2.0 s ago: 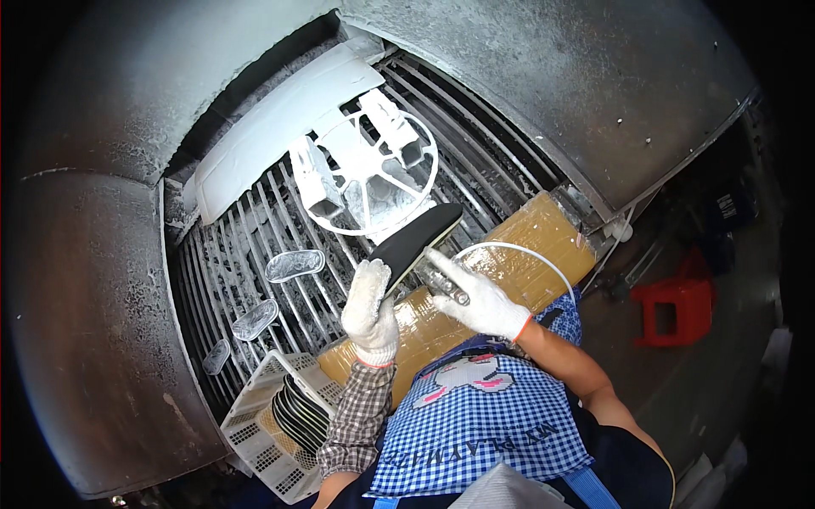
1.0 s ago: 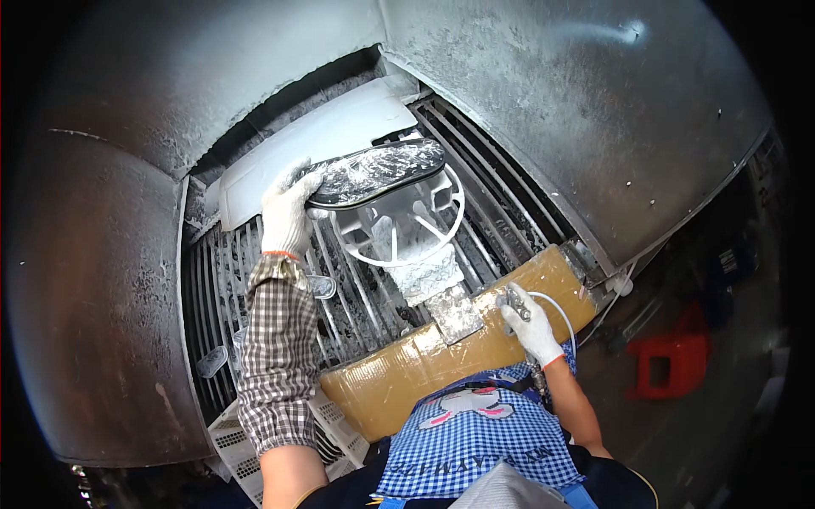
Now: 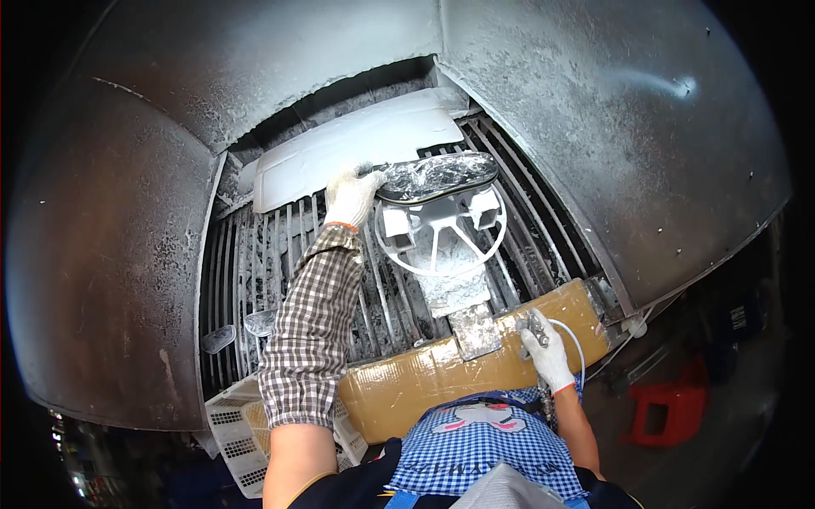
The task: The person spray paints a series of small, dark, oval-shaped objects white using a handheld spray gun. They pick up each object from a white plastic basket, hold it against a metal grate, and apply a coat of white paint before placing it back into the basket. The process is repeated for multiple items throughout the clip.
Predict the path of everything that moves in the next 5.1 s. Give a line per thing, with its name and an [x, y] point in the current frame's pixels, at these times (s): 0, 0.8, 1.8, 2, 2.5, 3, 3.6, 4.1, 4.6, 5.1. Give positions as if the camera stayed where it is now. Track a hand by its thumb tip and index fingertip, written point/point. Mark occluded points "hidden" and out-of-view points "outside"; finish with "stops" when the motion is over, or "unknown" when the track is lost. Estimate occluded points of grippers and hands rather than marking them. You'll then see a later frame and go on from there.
metal spray gun: [534, 331] [468, 258] [500, 236] [507, 236] [529, 236] [561, 241] [568, 261] [567, 264] [549, 249] [540, 241]
left hand: [377, 177]/[367, 165] [421, 284]/[423, 267] [424, 283]/[432, 266] [418, 282]/[426, 265] [406, 279]/[412, 263] [386, 274]/[392, 259] [415, 274]/[427, 262] [378, 269]/[390, 259] [357, 255]/[369, 252] [349, 248]/[359, 245]
right hand: [525, 335]/[532, 311] [464, 271]/[464, 226] [497, 246]/[499, 211] [508, 243]/[511, 209] [532, 239]/[536, 207] [559, 246]/[565, 214] [567, 265]/[566, 232] [551, 271]/[544, 237] [528, 255]/[525, 220] [518, 253]/[519, 217]

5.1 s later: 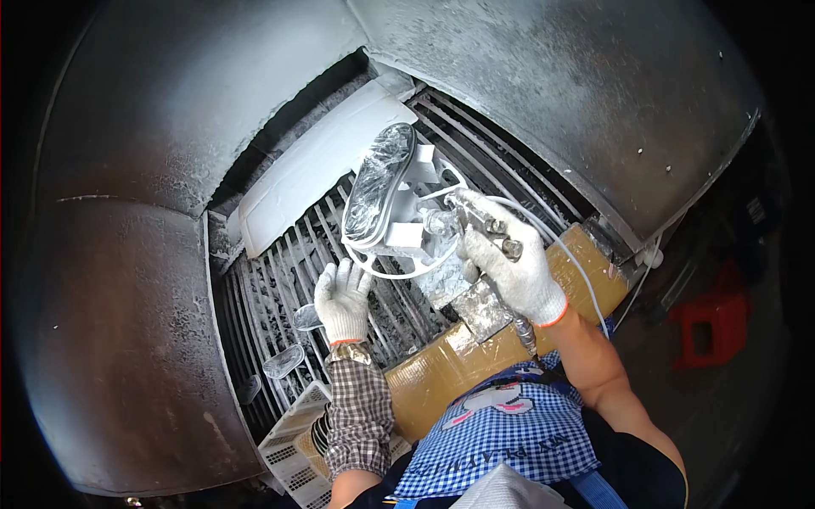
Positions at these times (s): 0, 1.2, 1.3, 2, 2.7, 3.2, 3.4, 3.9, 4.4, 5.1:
metal spray gun: [472, 225] [456, 230] [461, 224] [443, 241] [484, 210] [497, 216] [508, 206] [516, 219] [528, 223] [507, 239]
left hand: [325, 274]/[334, 267] [392, 285]/[401, 265] [391, 287]/[401, 269] [393, 283]/[404, 266] [385, 287]/[398, 267] [373, 288]/[386, 268] [368, 289]/[382, 270] [391, 284]/[403, 271] [385, 285]/[397, 271] [347, 282]/[356, 270]
right hand: [465, 239]/[461, 196] [445, 249]/[443, 207] [453, 242]/[452, 202] [433, 254]/[430, 208] [476, 221]/[478, 181] [492, 226]/[492, 182] [505, 212]/[503, 175] [512, 229]/[510, 189] [528, 231]/[520, 191] [510, 251]/[500, 208]

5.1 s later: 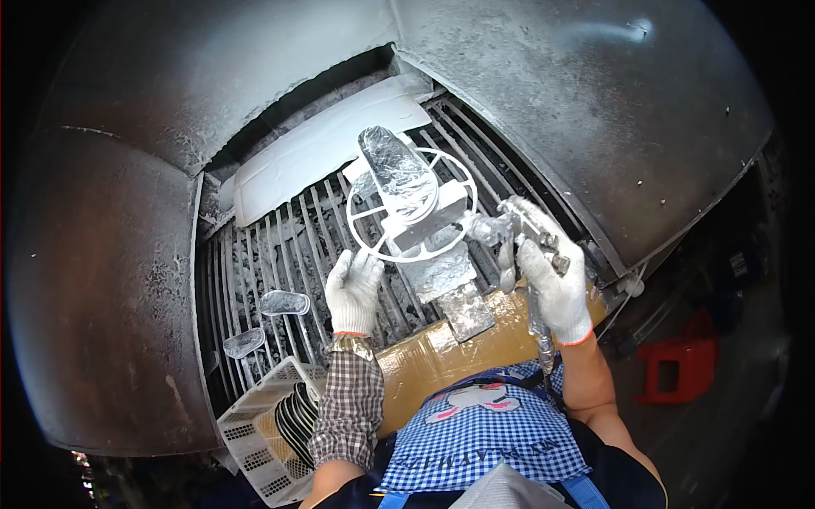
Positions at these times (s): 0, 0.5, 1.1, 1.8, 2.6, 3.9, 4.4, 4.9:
film-covered shoe sole: [397, 173] [394, 172] [389, 171] [390, 167] [396, 164] [393, 163] [361, 179] [338, 304]
metal spray gun: [516, 233] [494, 220] [477, 222] [486, 194] [473, 207] [533, 306] stops
left hand: [341, 261]/[351, 251] [323, 242]/[333, 232] [389, 275]/[400, 263] [368, 273]/[381, 255] [340, 264]/[352, 250] [400, 185]/[399, 186] [373, 186]/[366, 179] [342, 309]/[344, 304]
right hand: [519, 243]/[512, 205] [495, 227]/[490, 194] [476, 236]/[470, 202] [484, 196]/[482, 167] [473, 217]/[475, 181] [525, 316]/[528, 299] [528, 310]/[529, 301] [528, 308]/[529, 298]

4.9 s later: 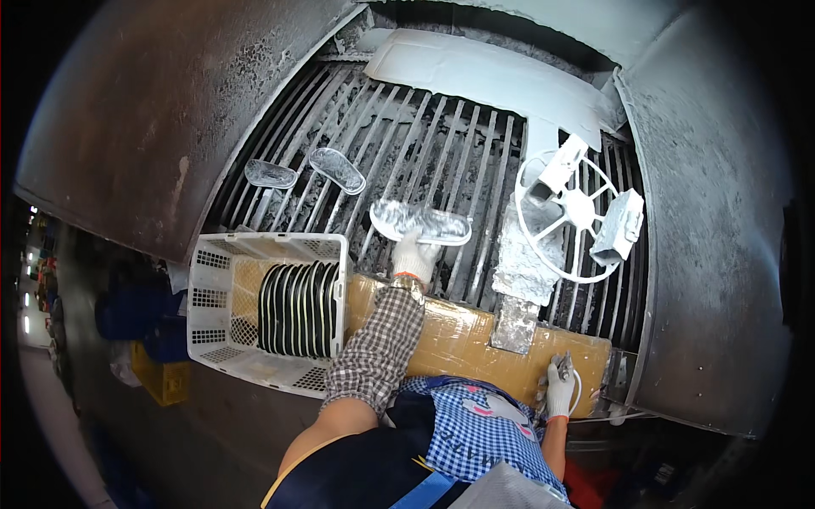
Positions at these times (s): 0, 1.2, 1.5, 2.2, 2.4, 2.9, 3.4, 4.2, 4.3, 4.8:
film-covered shoe sole: [420, 223] [399, 214] stops
film-covered black shoe soles: [269, 309] [269, 309] [269, 309] [270, 294] [272, 295] [259, 303] [307, 305] [317, 297] stops
left hand: [420, 231]/[421, 226] [329, 267]/[326, 258] [280, 286]/[247, 275] [292, 283]/[261, 273] [290, 288]/[261, 270] [269, 303]/[235, 278] [312, 301]/[314, 279] [319, 294]/[309, 275] [321, 295]/[312, 275] [282, 287]/[269, 274]

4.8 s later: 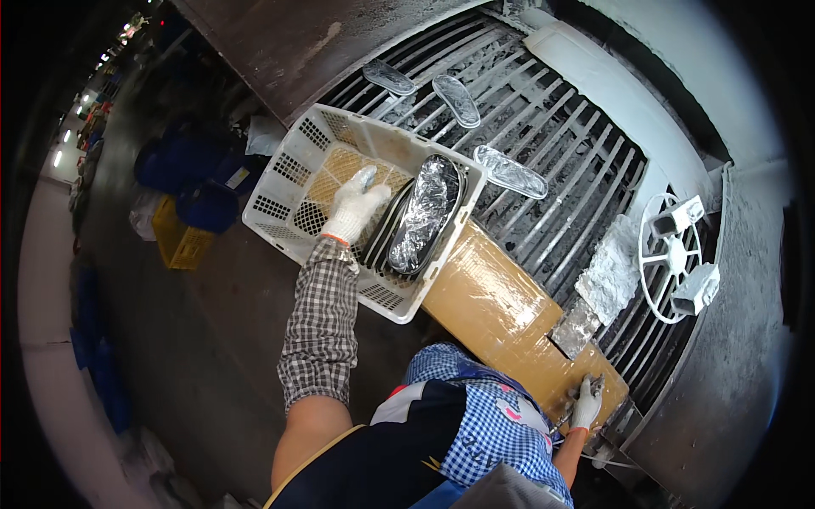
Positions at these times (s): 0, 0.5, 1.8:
film-covered black shoe soles: [378, 230] [386, 230] [372, 206]
left hand: [386, 188]/[371, 171] [404, 226]/[393, 209] [363, 204]/[358, 188]

